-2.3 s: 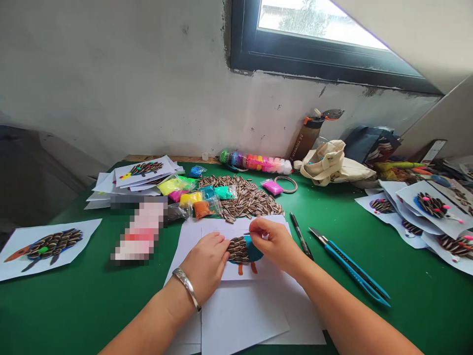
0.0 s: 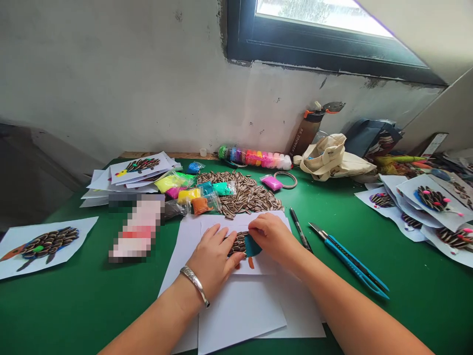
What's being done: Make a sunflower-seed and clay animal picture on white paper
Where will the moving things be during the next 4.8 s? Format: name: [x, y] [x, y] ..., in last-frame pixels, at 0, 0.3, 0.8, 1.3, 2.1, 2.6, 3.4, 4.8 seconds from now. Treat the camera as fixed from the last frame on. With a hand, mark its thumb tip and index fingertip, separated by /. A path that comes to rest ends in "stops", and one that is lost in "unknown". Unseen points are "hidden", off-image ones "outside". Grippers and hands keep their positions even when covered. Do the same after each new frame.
striped sunflower seed: hidden hidden hidden [252, 218] [246, 236] stops
right hand: [252, 229]/[250, 236] [238, 219]/[234, 223] [230, 220]/[226, 220] [256, 218]/[252, 219] [253, 235]/[248, 237] [253, 235]/[249, 238] [250, 240]/[250, 244] [252, 237]/[252, 244]

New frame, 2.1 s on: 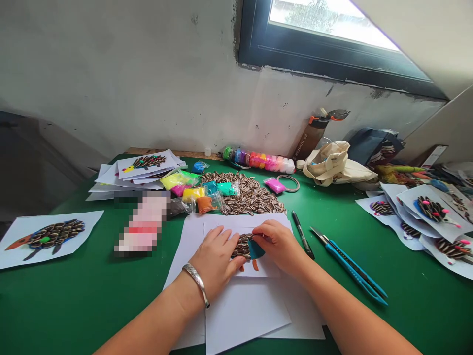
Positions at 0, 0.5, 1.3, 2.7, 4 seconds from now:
right hand: [256, 235]/[252, 237] [256, 235]/[253, 238] [254, 240]/[253, 244] [256, 237]/[255, 244] [260, 223]/[256, 226]

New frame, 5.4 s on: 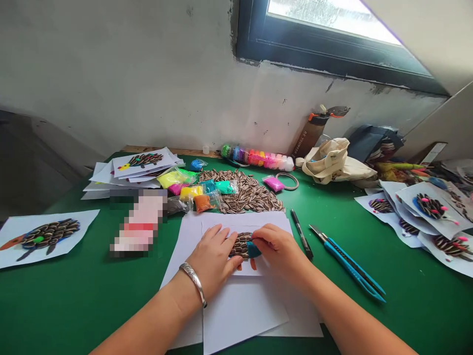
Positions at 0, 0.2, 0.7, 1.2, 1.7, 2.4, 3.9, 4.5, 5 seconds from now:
striped sunflower seed: hidden hidden hidden hidden hidden hidden hidden [257, 209] [258, 232]
right hand: [257, 239]/[251, 246] [256, 241]/[248, 249] [254, 243]/[252, 254] [251, 244]/[247, 251] [259, 240]/[255, 249] [252, 244]/[255, 253] [259, 230]/[255, 234] [261, 211]/[256, 217] [264, 231]/[256, 231]

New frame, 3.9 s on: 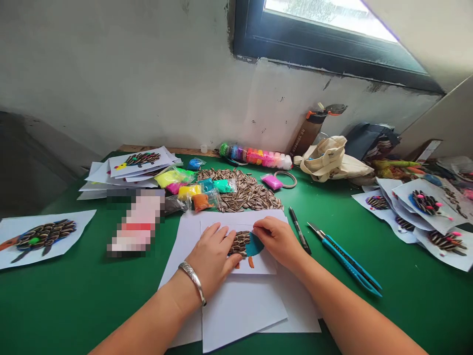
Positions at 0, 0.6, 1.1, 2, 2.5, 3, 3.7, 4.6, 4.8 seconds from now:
striped sunflower seed: hidden [256, 208] [257, 230] [248, 243] [246, 244] [247, 244] [246, 244] [245, 245] hidden
right hand: [258, 228]/[254, 232] [260, 210]/[255, 215] [263, 229]/[255, 229] [258, 243]/[250, 254] [254, 247]/[248, 258] [257, 241]/[256, 248] [254, 246]/[254, 260] [262, 227]/[259, 233] [265, 216]/[259, 220]

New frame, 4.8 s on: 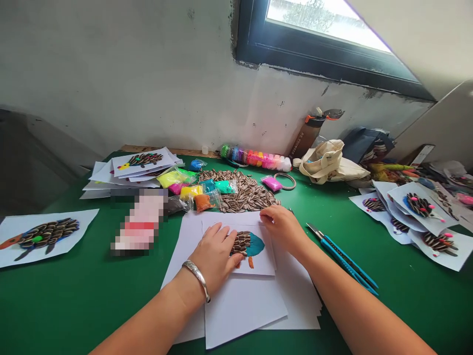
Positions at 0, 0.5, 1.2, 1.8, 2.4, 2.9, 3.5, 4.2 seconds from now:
striped sunflower seed: hidden [262, 207] [253, 242] [248, 246] [248, 247] [248, 248] [247, 248] hidden
right hand: [266, 216]/[260, 220] [266, 207]/[261, 210] [260, 243]/[254, 251] [255, 245]/[253, 257] [256, 246]/[251, 252] [256, 249]/[257, 260] [260, 238]/[260, 246] [271, 218]/[262, 218]

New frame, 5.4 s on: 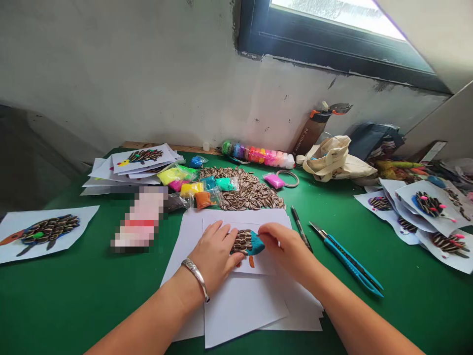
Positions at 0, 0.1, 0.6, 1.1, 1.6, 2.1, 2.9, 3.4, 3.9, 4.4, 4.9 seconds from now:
striped sunflower seed: [259, 234] [254, 247] [250, 250] [248, 249] [249, 250] [248, 251] [248, 251] hidden hidden hidden hidden
left hand: [241, 253]/[242, 234] [241, 253]/[241, 234] [239, 253]/[238, 233] [239, 254]/[238, 233] [239, 253]/[238, 232] [239, 253]/[238, 231] [238, 252]/[240, 232] [239, 252]/[240, 232] [240, 251]/[242, 232] [228, 241]/[234, 228] [207, 239]/[225, 232]
right hand: [265, 234]/[259, 239] [262, 247]/[255, 255] [260, 252]/[254, 264] [257, 251]/[254, 262] [256, 253]/[254, 258] [258, 252]/[254, 263] [262, 241]/[249, 241] [261, 240]/[248, 240] [263, 237]/[249, 231] [264, 232]/[252, 231] [264, 232]/[253, 231]

